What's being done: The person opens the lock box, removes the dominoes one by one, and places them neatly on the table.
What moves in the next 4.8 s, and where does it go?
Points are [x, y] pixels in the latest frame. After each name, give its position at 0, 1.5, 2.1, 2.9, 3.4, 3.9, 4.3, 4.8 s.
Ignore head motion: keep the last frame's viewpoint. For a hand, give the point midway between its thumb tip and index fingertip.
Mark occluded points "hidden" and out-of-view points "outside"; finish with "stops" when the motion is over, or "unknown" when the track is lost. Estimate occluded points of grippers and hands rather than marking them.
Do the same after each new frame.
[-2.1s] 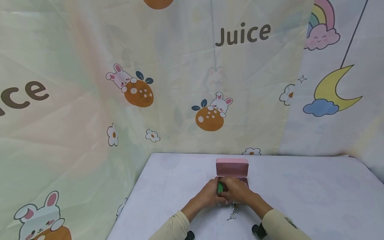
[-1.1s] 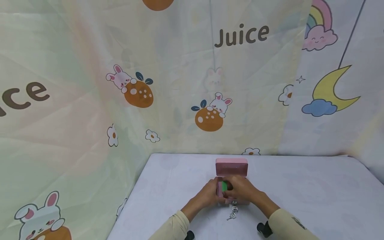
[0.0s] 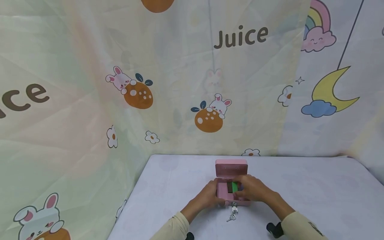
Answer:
green domino: [235, 187] [251, 186] [255, 190] [254, 193] stops
right hand: [235, 192] [252, 189] [256, 193] [255, 197] [255, 198] [257, 196] [251, 191] [238, 192]

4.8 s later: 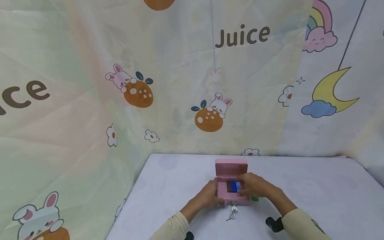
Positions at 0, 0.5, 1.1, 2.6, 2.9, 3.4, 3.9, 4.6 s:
brown domino: [229, 187] [229, 187] [229, 186] [220, 191] stops
right hand: [238, 192] [231, 192] [230, 191] [221, 192] stops

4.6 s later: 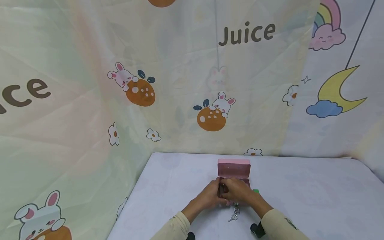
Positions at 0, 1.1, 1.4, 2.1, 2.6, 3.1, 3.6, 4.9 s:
brown domino: [221, 191] [222, 190] [222, 189] [225, 188] [229, 188] [234, 188] [238, 188] [247, 189]
right hand: [222, 192] [222, 193] [222, 192] [225, 191] [228, 191] [233, 192] [238, 193] [247, 192]

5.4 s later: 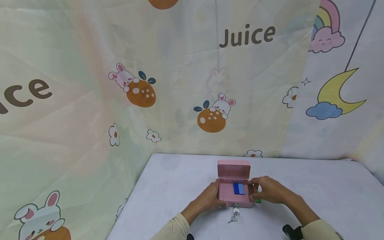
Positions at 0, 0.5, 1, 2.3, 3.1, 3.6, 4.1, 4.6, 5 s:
brown domino: [251, 191] [256, 192] [260, 193] [264, 197] stops
right hand: [251, 194] [257, 196] [261, 196] [264, 200] [265, 200] [256, 193] [243, 193] [242, 192] [238, 192]

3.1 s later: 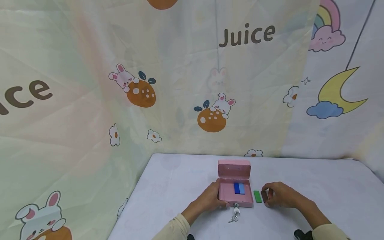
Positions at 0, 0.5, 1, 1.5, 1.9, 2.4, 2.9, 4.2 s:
light blue domino: [242, 189] [242, 189] [242, 189] [241, 188] [238, 189] [230, 192] [227, 192] [226, 192]
dark blue domino: [237, 189] [237, 189] [237, 189] [237, 189] [233, 190] [225, 192] [222, 192] [222, 192]
right hand: [266, 200] [257, 193] [243, 193] [242, 191] [239, 192] [229, 194] stops

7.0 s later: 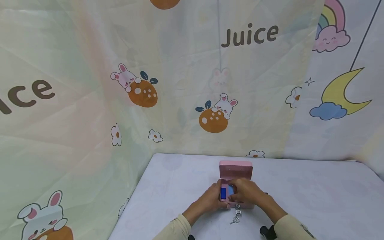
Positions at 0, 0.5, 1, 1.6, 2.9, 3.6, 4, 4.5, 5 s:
light blue domino: [230, 191] [233, 190] [235, 189] [240, 189] [251, 189] [260, 190] [268, 193] [273, 197] [275, 197]
right hand: [230, 194] [232, 193] [235, 193] [239, 193] [251, 192] [260, 195] [268, 197] [273, 200] [274, 201]

